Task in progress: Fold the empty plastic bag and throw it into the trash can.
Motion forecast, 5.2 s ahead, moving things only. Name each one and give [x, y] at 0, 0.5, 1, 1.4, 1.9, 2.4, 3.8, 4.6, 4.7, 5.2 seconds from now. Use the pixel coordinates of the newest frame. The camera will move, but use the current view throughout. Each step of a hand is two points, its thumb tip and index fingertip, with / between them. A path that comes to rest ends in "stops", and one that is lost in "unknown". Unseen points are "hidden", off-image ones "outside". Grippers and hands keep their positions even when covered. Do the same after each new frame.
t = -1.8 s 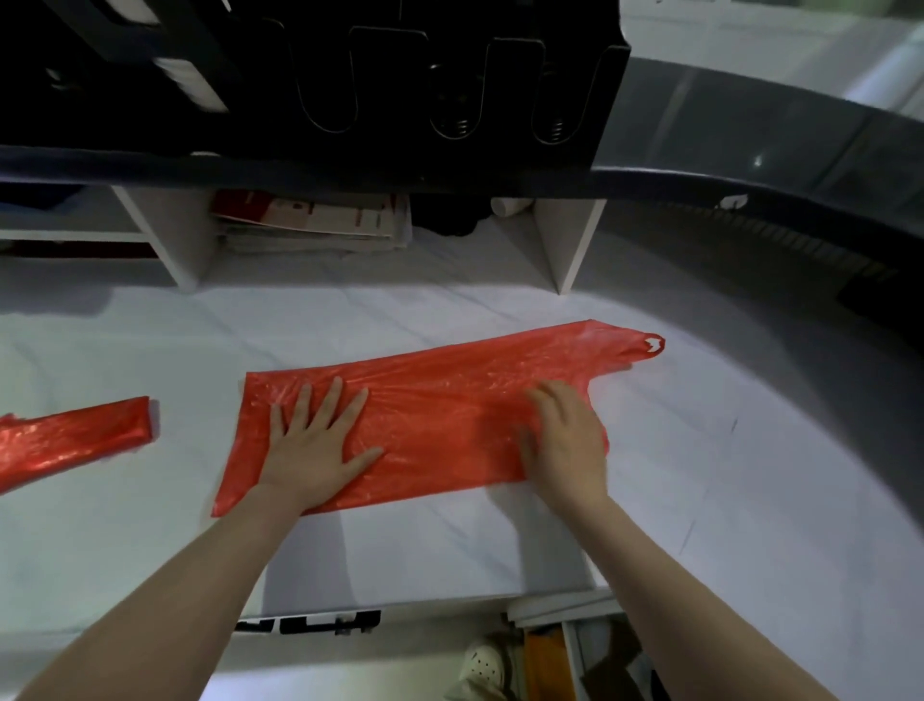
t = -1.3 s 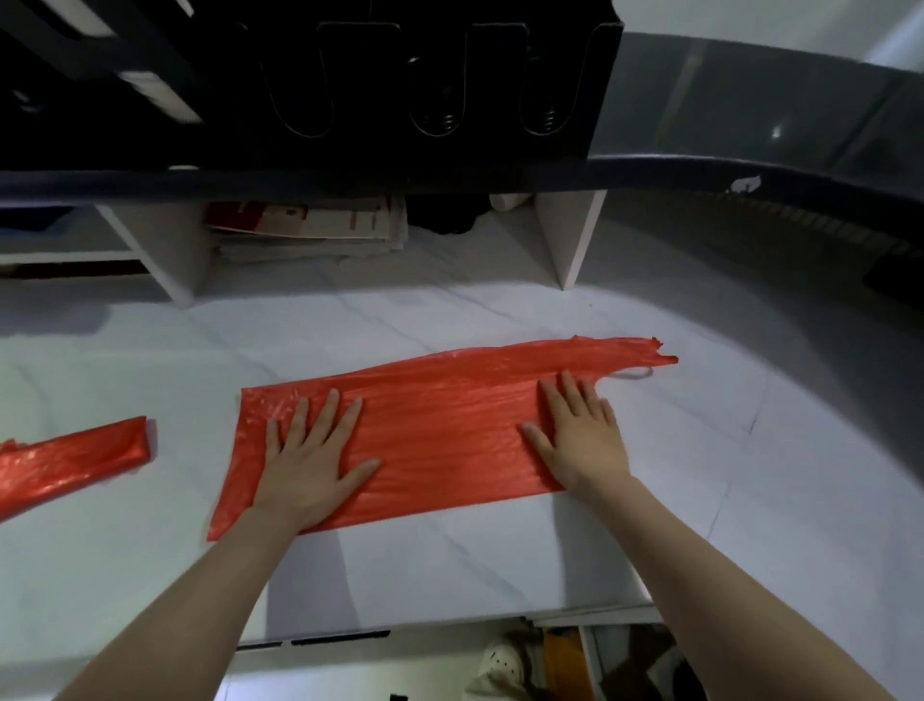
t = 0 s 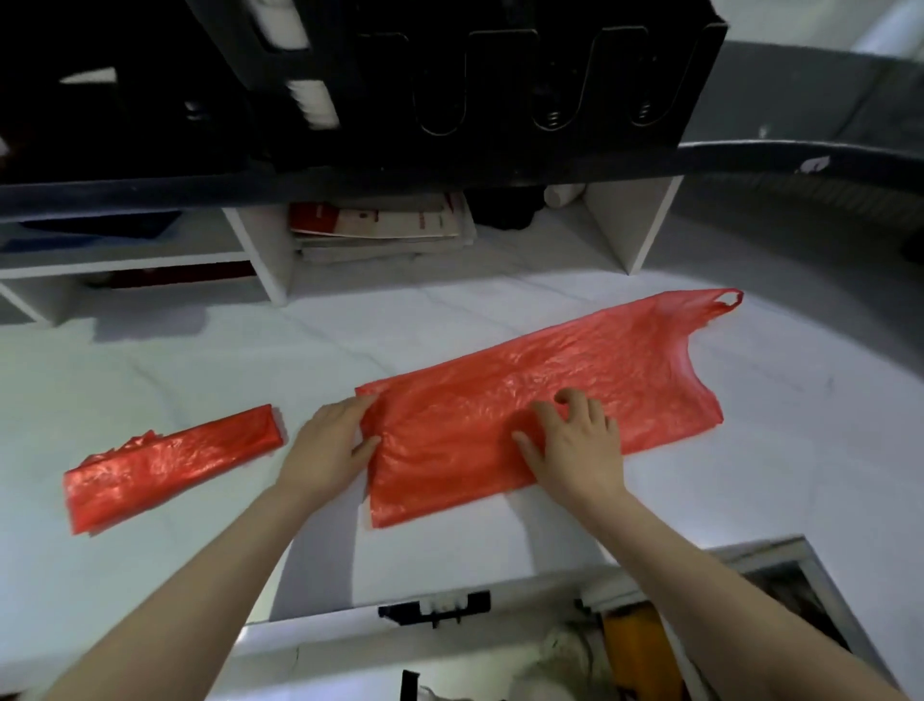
red plastic bag with handle: [531, 400] [436, 426] [451, 413] [464, 410] [462, 415] [470, 424] [481, 400] stops
left hand: [376, 439]/[373, 393] [289, 483]/[296, 452] [356, 520]/[355, 489] [373, 524]/[372, 523] [363, 512]/[357, 526] [381, 581]/[385, 531] [410, 467]/[394, 485] [460, 530]/[480, 474] [463, 534]/[478, 469] [465, 539]/[469, 458]
right hand: [520, 434]/[541, 409] [439, 497]/[459, 429] [452, 502]/[478, 466] [467, 567]/[484, 500] [509, 557]/[511, 559] [521, 606]/[513, 555] [556, 492]/[552, 488] [554, 488]/[556, 492] [553, 488]/[556, 486] [451, 546]/[493, 468]

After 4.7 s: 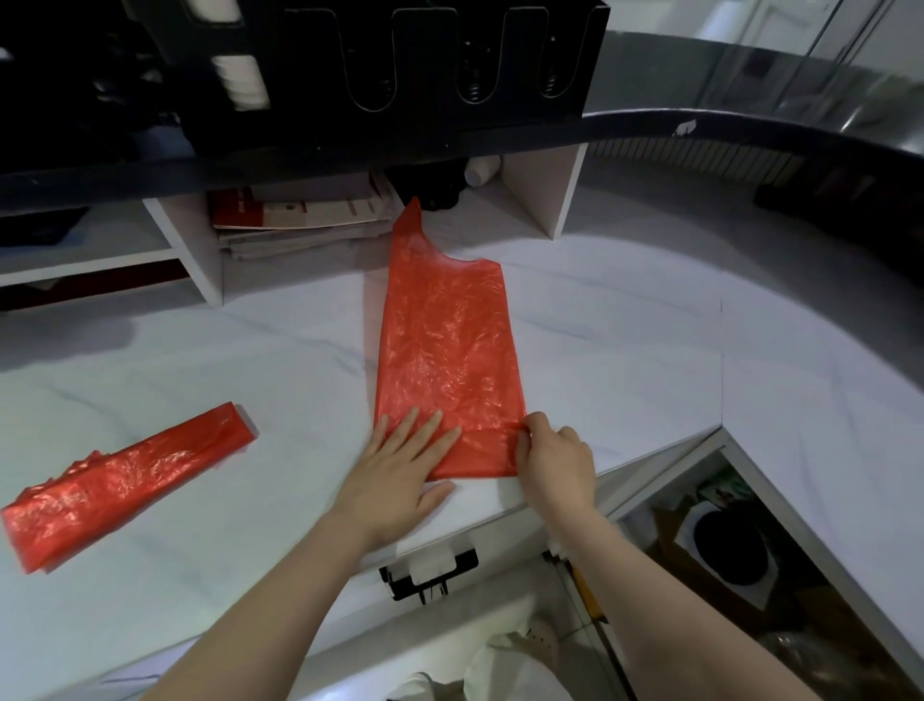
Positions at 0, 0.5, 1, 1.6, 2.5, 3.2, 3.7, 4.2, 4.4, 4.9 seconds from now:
red plastic bag with handle: [448, 358] [448, 361] [465, 396] [456, 382] [463, 387] [465, 398] [453, 386] [447, 387] [445, 387] [450, 395]
left hand: [455, 480]/[457, 421] [456, 485]/[447, 414] [429, 552]/[427, 462] [402, 469]/[388, 430] [436, 498]/[411, 446] [422, 505]/[412, 451] [403, 460]/[385, 429] [392, 453]/[394, 414] [388, 458]/[404, 425] [441, 503]/[440, 439]
right hand: [525, 426]/[526, 426] [446, 493]/[469, 420] [529, 505]/[508, 468] [533, 447]/[537, 458] [526, 502]/[526, 439] [548, 471]/[541, 462] [539, 436]/[551, 452] [528, 456]/[532, 409] [524, 465]/[509, 431] [518, 507]/[513, 435]

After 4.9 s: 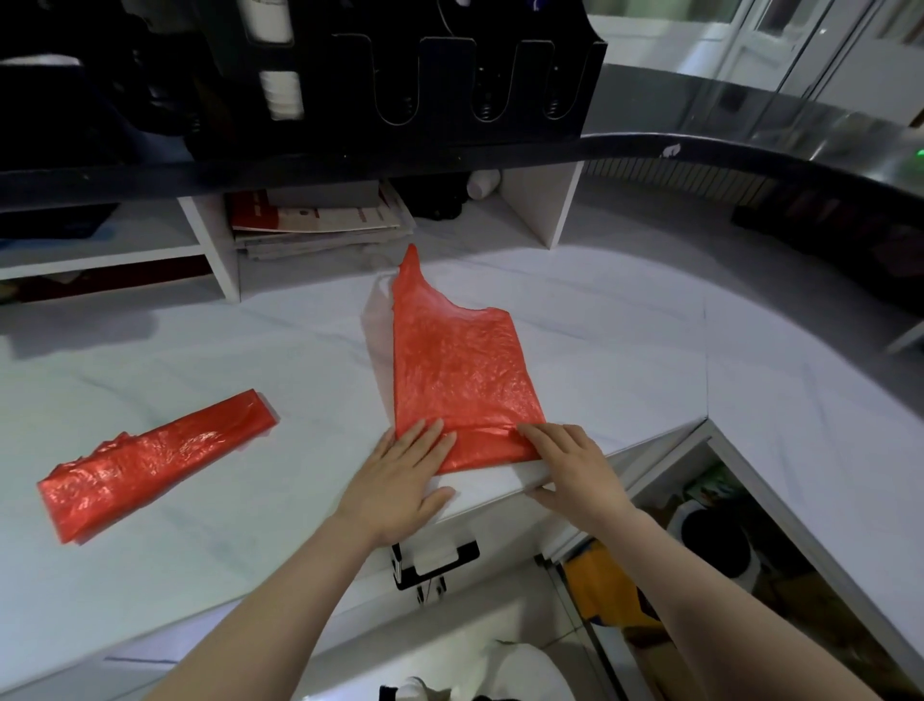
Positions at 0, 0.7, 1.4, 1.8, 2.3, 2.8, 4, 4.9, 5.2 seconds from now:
red plastic bag with handle: [462, 384] [474, 391] [473, 392] [471, 397] [477, 410] [466, 407] [459, 416] [451, 437] [455, 427]
left hand: [454, 483]/[452, 424] [418, 452]/[417, 422] [417, 449]/[407, 408] [459, 472]/[452, 417] [417, 476]/[427, 448] [421, 430]/[410, 405] [436, 424]/[429, 382] [405, 471]/[415, 432] [394, 427]/[386, 401]
right hand: [524, 490]/[519, 423] [541, 435]/[550, 417] [539, 438]/[541, 412] [524, 477]/[534, 418] [546, 444]/[550, 456] [541, 432]/[539, 396] [523, 420]/[550, 404] [520, 455]/[490, 427] [506, 420]/[522, 399]

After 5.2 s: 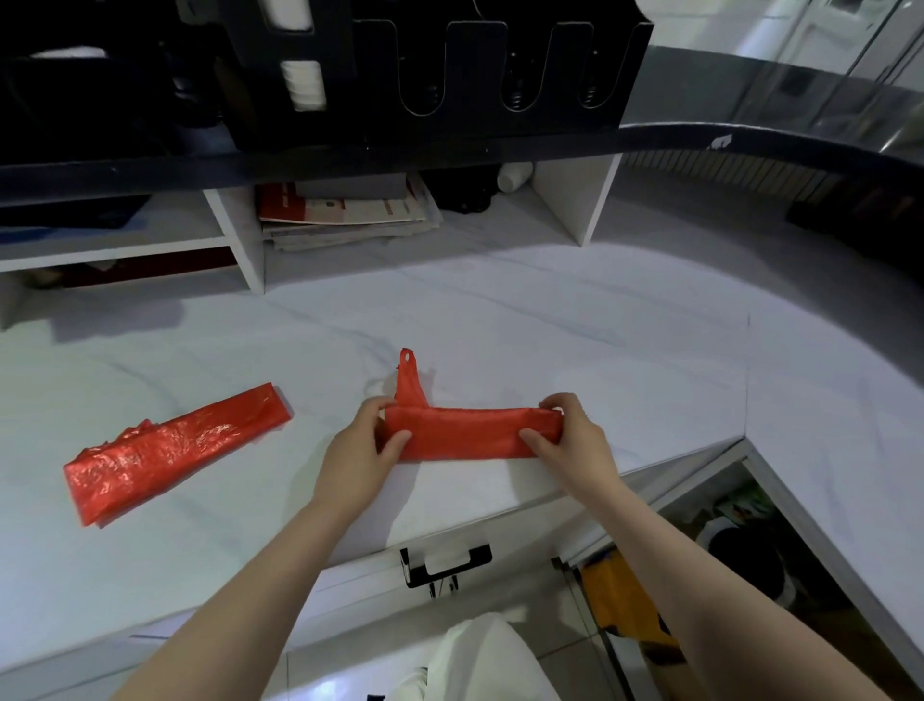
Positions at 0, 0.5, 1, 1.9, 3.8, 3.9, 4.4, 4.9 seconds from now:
red plastic bag with handle: [469, 432] [464, 437] [446, 414] [395, 426] [900, 483] outside hidden hidden
folded red plastic bag with ragged edge: [173, 451] [173, 451] [173, 451] [173, 451] outside outside hidden hidden
left hand: [406, 430]/[399, 402] [423, 454]/[419, 412] [386, 411]/[382, 382] [357, 447]/[370, 413] [774, 532]/[865, 490] outside unknown
right hand: [523, 428]/[540, 407] [500, 472]/[504, 426] [499, 389]/[505, 376] [437, 404]/[402, 392] outside outside unknown

